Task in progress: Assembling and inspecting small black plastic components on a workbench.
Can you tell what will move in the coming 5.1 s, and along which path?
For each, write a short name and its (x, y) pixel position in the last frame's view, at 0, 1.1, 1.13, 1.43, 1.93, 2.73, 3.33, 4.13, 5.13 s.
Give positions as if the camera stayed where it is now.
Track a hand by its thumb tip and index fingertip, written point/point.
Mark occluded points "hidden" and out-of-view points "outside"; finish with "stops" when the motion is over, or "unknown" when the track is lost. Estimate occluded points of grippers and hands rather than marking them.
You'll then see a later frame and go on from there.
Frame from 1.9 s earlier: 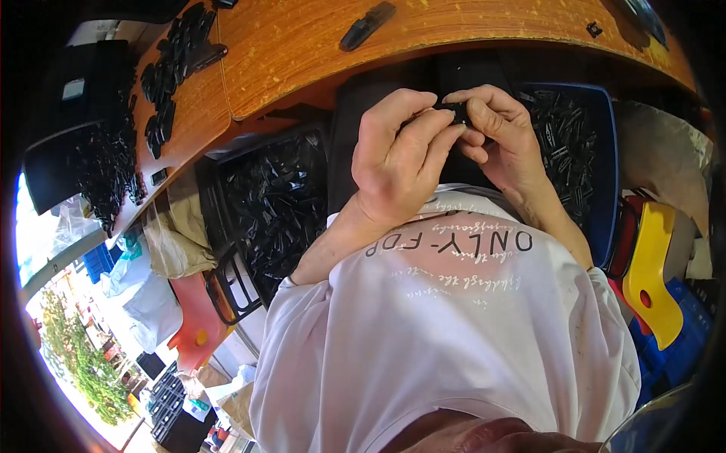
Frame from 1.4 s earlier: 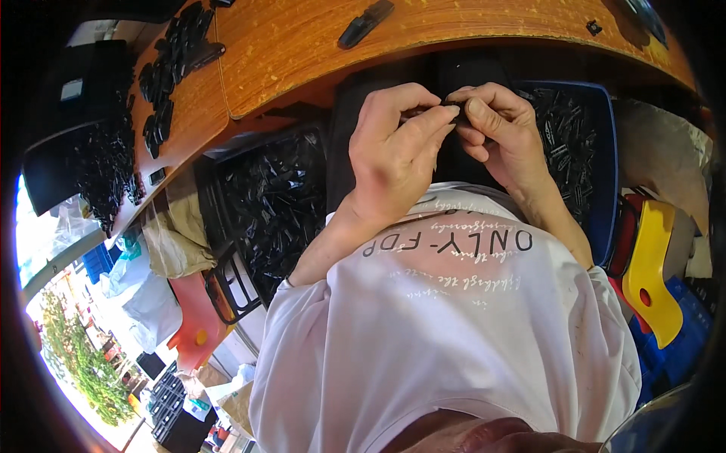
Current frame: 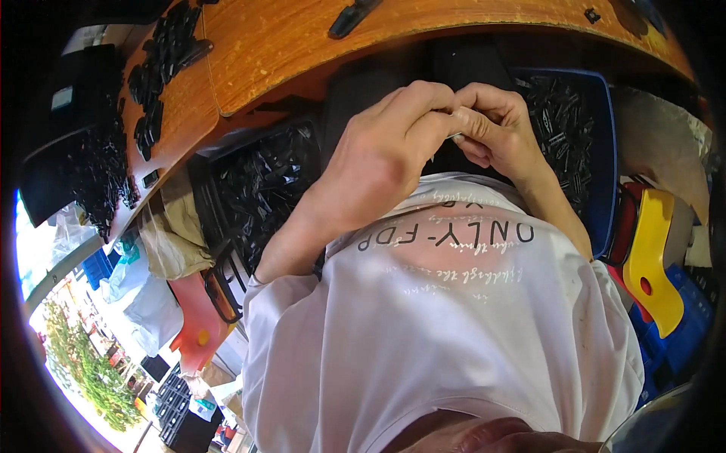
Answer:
small black plastic cap: hidden (429, 115) (429, 115) (425, 106) (405, 85) (432, 103) (440, 117) (429, 119) (410, 123)
small black plastic cap: hidden hidden hidden (485, 128) (488, 146) (454, 97) (452, 112) (452, 121) (451, 115)
left hand: (439, 143)/(462, 121) (431, 130)/(429, 98) (431, 129)/(428, 96) (426, 124)/(414, 88) (386, 92)/(405, 71) (411, 108)/(427, 87) (419, 116)/(438, 107) (430, 135)/(420, 114) (410, 134)/(400, 101)
right hand: (451, 114)/(443, 120) (464, 122)/(449, 104) (465, 122)/(449, 103) (474, 133)/(460, 112) (481, 153)/(466, 129) (450, 106)/(447, 88) (458, 118)/(450, 99) (447, 123)/(447, 115) (462, 111)/(450, 113)

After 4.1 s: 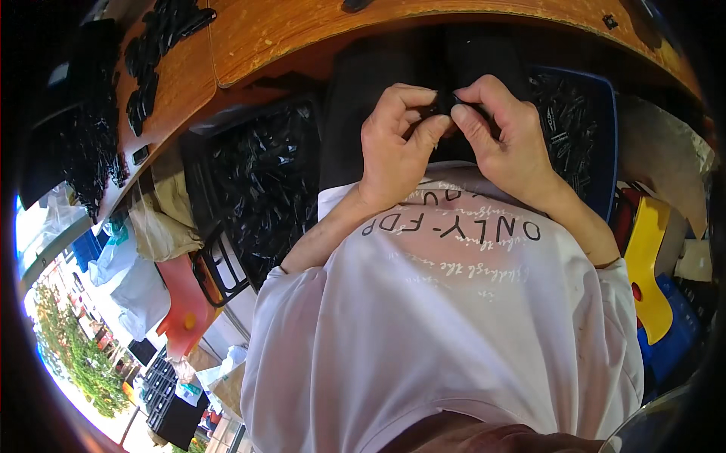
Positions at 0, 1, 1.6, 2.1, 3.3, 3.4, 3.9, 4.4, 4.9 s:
small black plastic cap: (441, 104) (421, 107) (433, 120) (422, 107) (487, 210) (459, 96) (430, 58) outside outside
long black plastic housing: (357, 3) (357, 3) (357, 3) (357, 3) (357, 3) (357, 3) (357, 3) outside outside
small black plastic cap: (467, 108) (466, 101) (460, 112) (486, 51) outside outside outside stops
left hand: (440, 120)/(432, 98) (421, 118)/(413, 83) (426, 125)/(435, 104) (421, 122)/(420, 90) (469, 208)/(518, 118) (452, 118)/(459, 52) (423, 78)/(421, 40) outside outside
right hand: (461, 109)/(462, 102) (477, 99)/(463, 100) (472, 126)/(464, 102) (503, 61)/(495, 41) outside outside (448, 75)/(442, 42) outside outside

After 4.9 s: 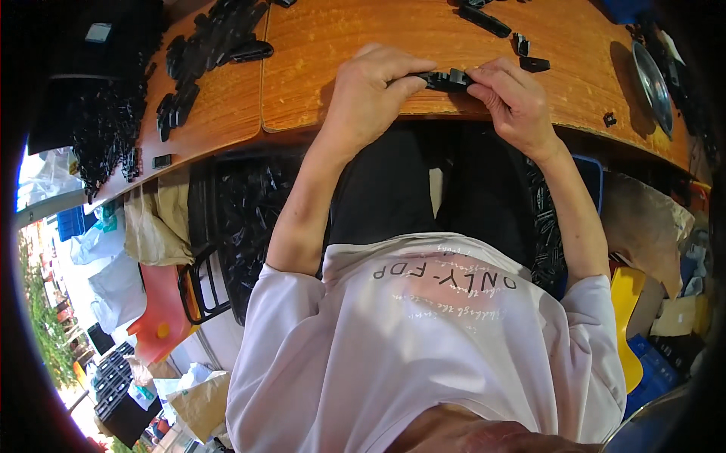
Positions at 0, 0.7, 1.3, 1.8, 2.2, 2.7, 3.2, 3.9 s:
left hand: (416, 82)/(427, 65) (417, 86)/(426, 47) (421, 86)/(431, 60) (426, 91)/(434, 67) (425, 89)/(432, 66) (430, 95)/(440, 73) stops
right hand: (473, 87)/(472, 74) (479, 97)/(482, 64) (464, 103)/(470, 77) (460, 95)/(461, 83) (465, 140)/(461, 128) (464, 98)/(464, 84) (487, 73)/(500, 61) (469, 93)/(472, 82)

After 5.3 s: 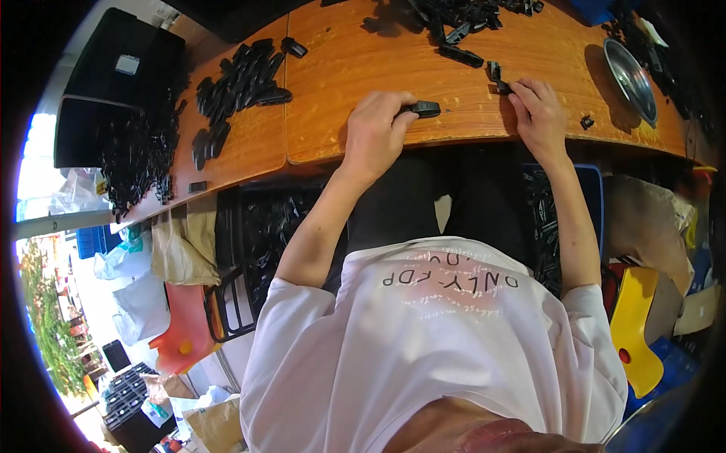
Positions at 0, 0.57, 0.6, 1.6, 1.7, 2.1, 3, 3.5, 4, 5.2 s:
long black plastic housing: (410, 109) (403, 112) (404, 112) (284, 80) stops
small black plastic cap: (505, 88) (503, 90) (499, 87) (503, 88) (503, 87) (508, 90) (441, 115) hidden hidden hidden
small black plastic cap: (493, 70) (493, 70) (493, 70) (493, 70) (493, 70) (493, 70) (493, 70) (480, 70) (484, 87) (401, 82)
long black plastic housing: (461, 55) (461, 55) (461, 55) (461, 55) (462, 59) (425, 107) (426, 115) (298, 66) stops
long black plastic housing: hidden hidden hidden (379, 26) (379, 26) (379, 26) (379, 26) (379, 26) (404, 67) (388, 79)
left hand: (411, 116)/(413, 102) (404, 117)/(404, 96) (405, 118)/(405, 97) (454, 38)/(452, 29) (455, 49)/(453, 40) (407, 95)/(409, 71) (427, 120)/(441, 100) (349, 39)/(358, 19) (396, 76)/(390, 72) (383, 87)/(390, 68)
right hand: (513, 96)/(514, 82) (500, 98)/(504, 83) (494, 100)/(498, 84) (497, 93)/(501, 82) (498, 94)/(502, 82) (502, 94)/(507, 84) (457, 125)/(455, 115) (482, 76)/(485, 66) (493, 86)/(495, 81) (448, 79)/(437, 70)

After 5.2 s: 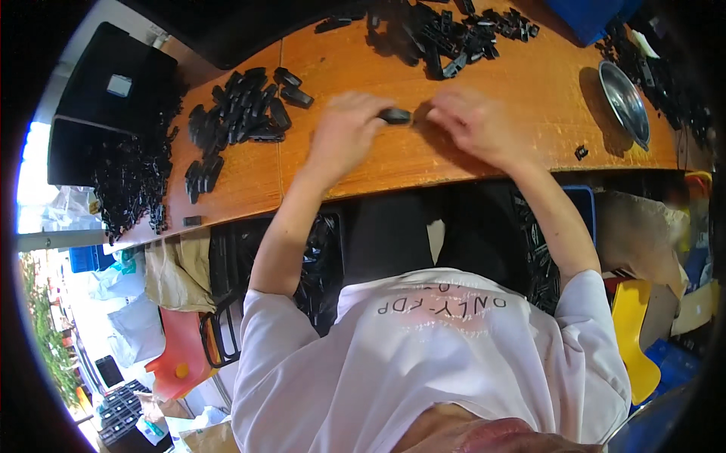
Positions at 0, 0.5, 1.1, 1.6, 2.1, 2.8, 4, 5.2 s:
long black plastic housing: (388, 116) (242, 67) hidden hidden hidden hidden hidden hidden
bunch of black plastic parts: hidden outside outside outside (439, 26) (436, 55) stops
long black plastic housing: hidden hidden hidden hidden hidden hidden (421, 107) (429, 148)
small black plastic cap: hidden hidden hidden hidden hidden hidden (491, 104) (484, 117)
left hand: (382, 121)/(390, 102) (261, 84)/(256, 64) outside outside (457, 23)/(449, 8) outside (390, 121)/(404, 100) (406, 148)/(413, 124)
right hand: (448, 113)/(437, 104) (504, 77)/(498, 52) (494, 85)/(494, 71) (488, 85)/(491, 74) (497, 80)/(498, 67) (515, 33)/(516, 26) (498, 96)/(493, 82) (496, 129)/(499, 120)

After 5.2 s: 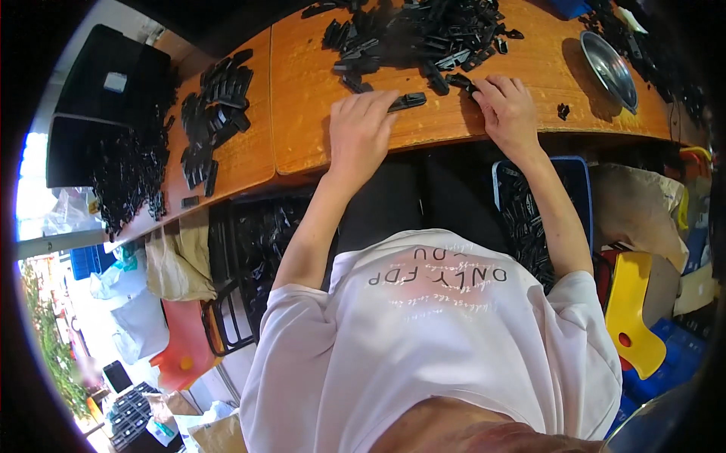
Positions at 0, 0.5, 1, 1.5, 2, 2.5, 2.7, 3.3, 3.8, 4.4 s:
long black plastic housing: (405, 102) (401, 118) (309, 118) (263, 120) stops
small black plastic cap: (465, 85) (434, 113) (328, 114) hidden hidden hidden hidden hidden hidden hidden
long black plastic housing: (355, 83) (355, 83) (355, 83) (379, 111) (375, 115) (404, 121) (394, 121) (281, 95) stops
small black plastic cap: hidden hidden (461, 80) (458, 81) (449, 105) (432, 118) (412, 120) hidden hidden hidden
long black plastic housing: hidden hidden (349, 76) (349, 76) (349, 76) (349, 76) (349, 76) (365, 82) (400, 117) (372, 111)
small black plastic cap: hidden hidden hidden hidden hidden hidden hidden (462, 92) (448, 107) (388, 114)
left hand: (391, 117)/(396, 94) (399, 121)/(404, 103) (302, 127)/(309, 106) (376, 122)/(382, 106) (381, 121)/(372, 99) (404, 127)/(407, 104) (395, 126)/(397, 104) (364, 91)/(364, 73) (393, 122)/(401, 100) (359, 123)/(366, 102)
right hand: (478, 96)/(479, 87) (441, 119)/(443, 105) (500, 96)/(487, 77) (469, 111)/(458, 91) (458, 110)/(461, 100) (443, 123)/(443, 114) (429, 126)/(424, 114) (468, 93)/(466, 81) (452, 114)/(454, 103) (434, 115)/(431, 108)

